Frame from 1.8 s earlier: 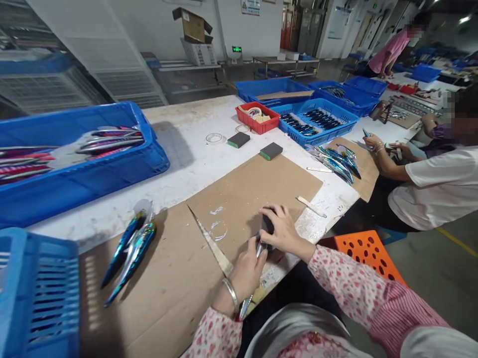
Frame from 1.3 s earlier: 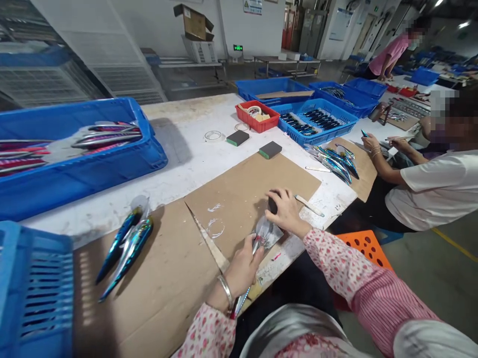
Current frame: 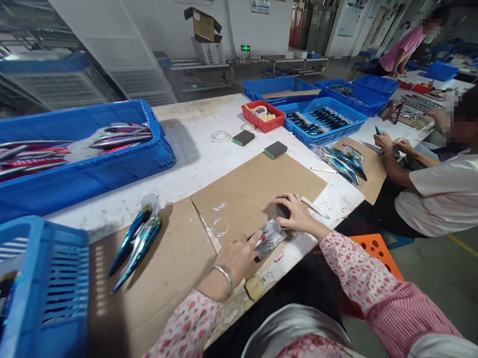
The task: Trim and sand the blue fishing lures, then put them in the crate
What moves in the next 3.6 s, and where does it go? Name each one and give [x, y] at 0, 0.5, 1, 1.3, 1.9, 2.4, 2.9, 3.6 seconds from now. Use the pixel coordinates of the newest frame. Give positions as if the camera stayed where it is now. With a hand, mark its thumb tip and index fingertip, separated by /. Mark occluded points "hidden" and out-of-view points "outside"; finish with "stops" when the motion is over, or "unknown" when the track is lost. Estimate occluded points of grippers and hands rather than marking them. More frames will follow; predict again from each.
dark sanding sponge: [283, 211] [273, 213] [256, 214] [258, 214] [280, 210] [264, 212] [267, 211] [277, 197]
right hand: [279, 219]/[273, 203] [263, 226]/[255, 209] [259, 225]/[254, 208] [260, 223]/[256, 206] [266, 222]/[262, 206] [264, 221]/[261, 206] [262, 221]/[259, 205] [272, 208]/[271, 194]

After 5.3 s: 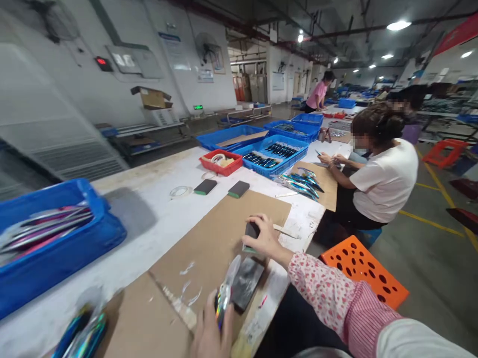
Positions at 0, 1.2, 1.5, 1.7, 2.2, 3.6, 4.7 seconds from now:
blue and gold fishing lure: [222, 306] [256, 297] [253, 295] [251, 294] [248, 304] [221, 328] [222, 328]
dark sanding sponge: [251, 237] [261, 249] [262, 248] [257, 254] [252, 266] [229, 268] [230, 268]
left hand: [227, 307]/[218, 295] [254, 321]/[248, 297] [259, 319]/[251, 299] [257, 318]/[249, 298] [245, 315]/[241, 298] [230, 321]/[229, 310] [232, 321]/[230, 312]
right hand: [244, 239]/[246, 222] [251, 263]/[249, 248] [254, 262]/[254, 247] [251, 265]/[251, 250] [246, 267]/[241, 251] [231, 282]/[222, 263] [230, 284]/[220, 266]

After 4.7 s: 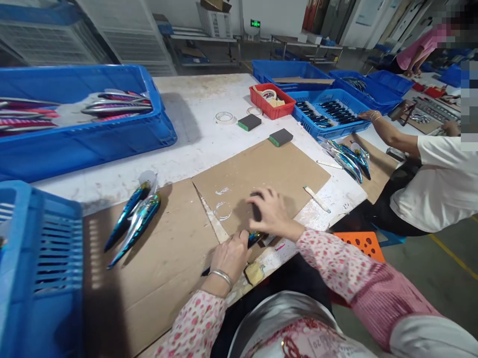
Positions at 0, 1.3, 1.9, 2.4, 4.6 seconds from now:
blue and gold fishing lure: [238, 249] [255, 246] [256, 243] [255, 248] hidden
dark sanding sponge: [257, 209] [275, 213] [277, 198] [291, 199] [295, 204]
left hand: [246, 248]/[245, 240] [261, 244]/[253, 236] [260, 244]/[254, 237] [258, 246]/[250, 236] outside
right hand: [253, 221]/[249, 203] [269, 217]/[269, 202] [270, 213]/[271, 199] [286, 195]/[288, 182] [290, 203]/[293, 192]

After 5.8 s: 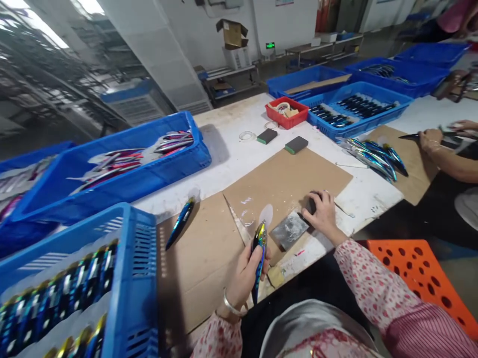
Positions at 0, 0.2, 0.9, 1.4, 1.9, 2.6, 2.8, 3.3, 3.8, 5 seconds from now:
blue and gold fishing lure: [258, 257] [272, 256] [279, 249] [280, 248] [280, 246] [279, 248] [279, 246] [279, 247] [279, 246] [269, 248]
dark sanding sponge: [310, 205] [310, 206] [299, 207] [294, 217] [296, 207] [294, 220] [296, 207] [296, 207] [291, 221] [280, 212]
left hand: [260, 246]/[269, 243] [277, 252]/[277, 244] [283, 249]/[278, 242] [283, 248]/[279, 243] [283, 248]/[279, 242] [282, 247]/[280, 242] [282, 247]/[280, 242] [281, 247]/[280, 242] [281, 247]/[280, 243] [273, 249]/[272, 241]
right hand: [305, 209]/[307, 197] [305, 207]/[307, 195] [292, 217]/[293, 203] [289, 216]/[289, 203] [290, 215]/[291, 201] [288, 220]/[287, 206] [290, 216]/[289, 202] [290, 218]/[289, 204] [288, 222]/[286, 207] [276, 223]/[273, 206]

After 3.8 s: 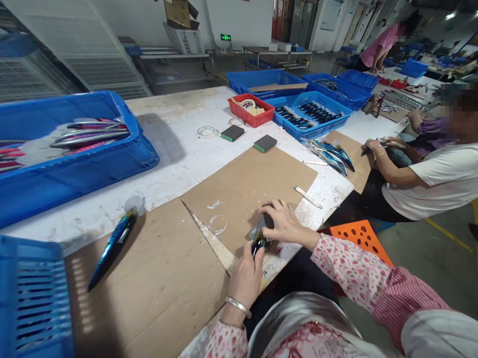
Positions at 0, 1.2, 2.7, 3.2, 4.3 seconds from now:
blue and gold fishing lure: [257, 249] [245, 253] [243, 257] [246, 255] [259, 252]
dark sanding sponge: [267, 220] [256, 212] [247, 216] [273, 206] [273, 203]
left hand: [259, 249]/[257, 245] [250, 253]/[247, 246] [246, 254]/[241, 243] [248, 256]/[246, 248] [267, 249]/[258, 241]
right hand: [264, 222]/[260, 206] [252, 224]/[247, 207] [249, 228]/[244, 211] [262, 219]/[258, 204] [264, 207]/[265, 198]

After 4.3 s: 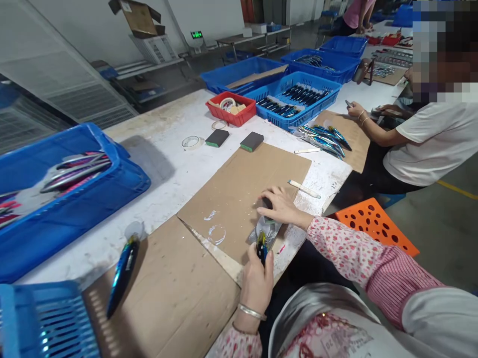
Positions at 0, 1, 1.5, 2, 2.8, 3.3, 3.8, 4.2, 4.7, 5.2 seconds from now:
dark sanding sponge: [267, 204] [267, 216] [281, 195] stops
white trimming knife: [304, 189] [304, 189] [302, 191] [299, 193] [293, 226] [297, 230] stops
right hand: [260, 208]/[260, 199] [260, 220]/[257, 206] [288, 185]/[290, 178] [300, 193]/[292, 193] [280, 226]/[279, 225] [278, 235]/[281, 234] stops

